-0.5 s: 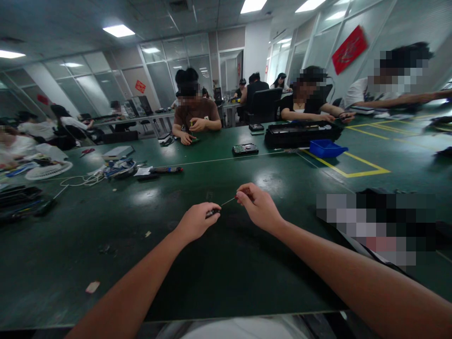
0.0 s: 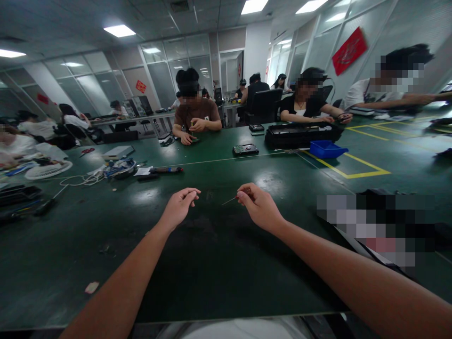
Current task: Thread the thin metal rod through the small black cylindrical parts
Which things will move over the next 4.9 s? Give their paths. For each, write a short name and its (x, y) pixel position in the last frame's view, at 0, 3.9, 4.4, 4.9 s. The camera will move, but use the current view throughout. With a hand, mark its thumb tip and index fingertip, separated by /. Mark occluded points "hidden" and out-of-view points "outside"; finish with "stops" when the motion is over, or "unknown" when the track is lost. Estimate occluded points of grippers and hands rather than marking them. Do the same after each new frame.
thin metal rod with red handle: (232, 200) (230, 202) (230, 200) (234, 189)

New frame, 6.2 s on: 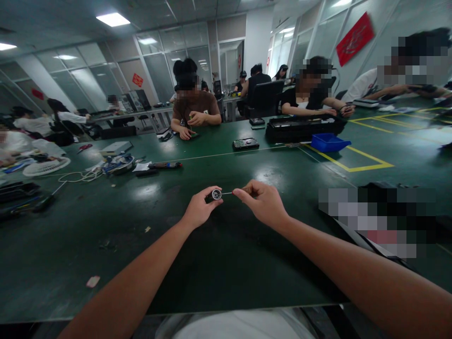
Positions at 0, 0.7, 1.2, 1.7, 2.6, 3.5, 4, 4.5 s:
right hand: (235, 191)/(243, 197) (238, 190)/(234, 188) (237, 191)/(234, 186) (239, 189)/(234, 187) (247, 177)/(245, 183) (241, 182)/(241, 184) (238, 183)/(244, 191) (237, 184)/(248, 196)

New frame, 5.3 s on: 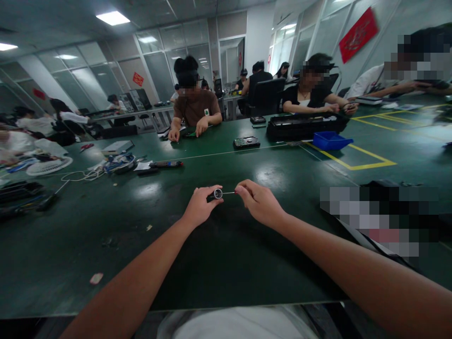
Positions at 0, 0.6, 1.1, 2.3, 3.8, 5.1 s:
right hand: (237, 189)/(236, 192) (238, 190)/(232, 186) (239, 190)/(237, 184) (239, 182)/(245, 190) (241, 187)/(236, 188) (245, 181)/(243, 185)

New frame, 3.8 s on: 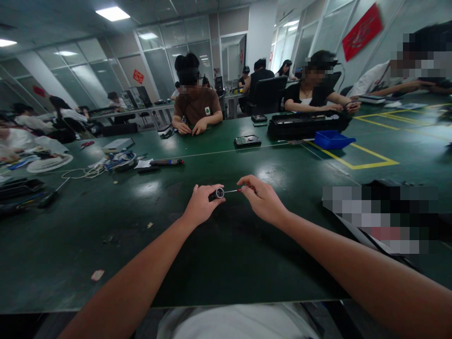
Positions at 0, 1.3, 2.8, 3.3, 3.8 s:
black cylindrical part: (218, 194) (220, 196) (213, 189) (230, 208) (230, 207)
left hand: (224, 199)/(224, 188) (225, 202)/(227, 189) (220, 192)/(219, 181) (239, 210)/(241, 200) (238, 207)/(243, 204)

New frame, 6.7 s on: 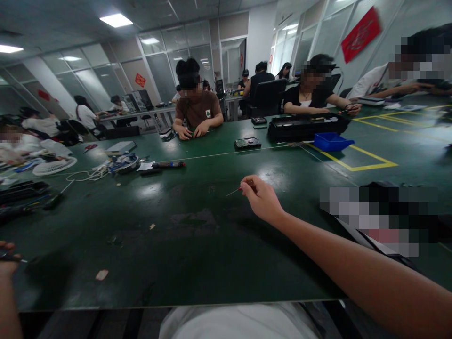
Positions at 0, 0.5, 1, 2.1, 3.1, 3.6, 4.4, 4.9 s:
black cylindrical part: hidden hidden (61, 209) (213, 196) stops
right hand: (242, 184)/(241, 186) (242, 184)/(241, 187) (242, 184)/(241, 187) (244, 186)/(239, 182) (236, 190)/(233, 190) stops

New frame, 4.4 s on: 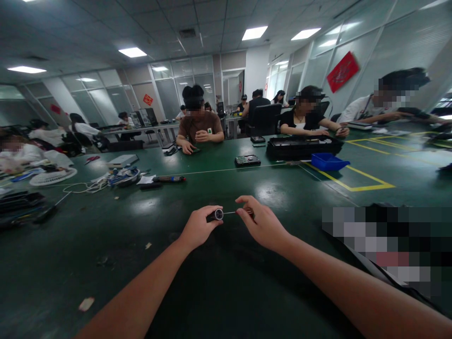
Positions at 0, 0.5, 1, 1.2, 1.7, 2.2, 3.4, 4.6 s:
right hand: (239, 210)/(235, 203) (239, 209)/(236, 206) (241, 206)/(237, 208) (242, 207)/(237, 204) (240, 209)/(237, 203) (240, 209)/(236, 207) (239, 210)/(239, 212) (249, 198)/(247, 200)

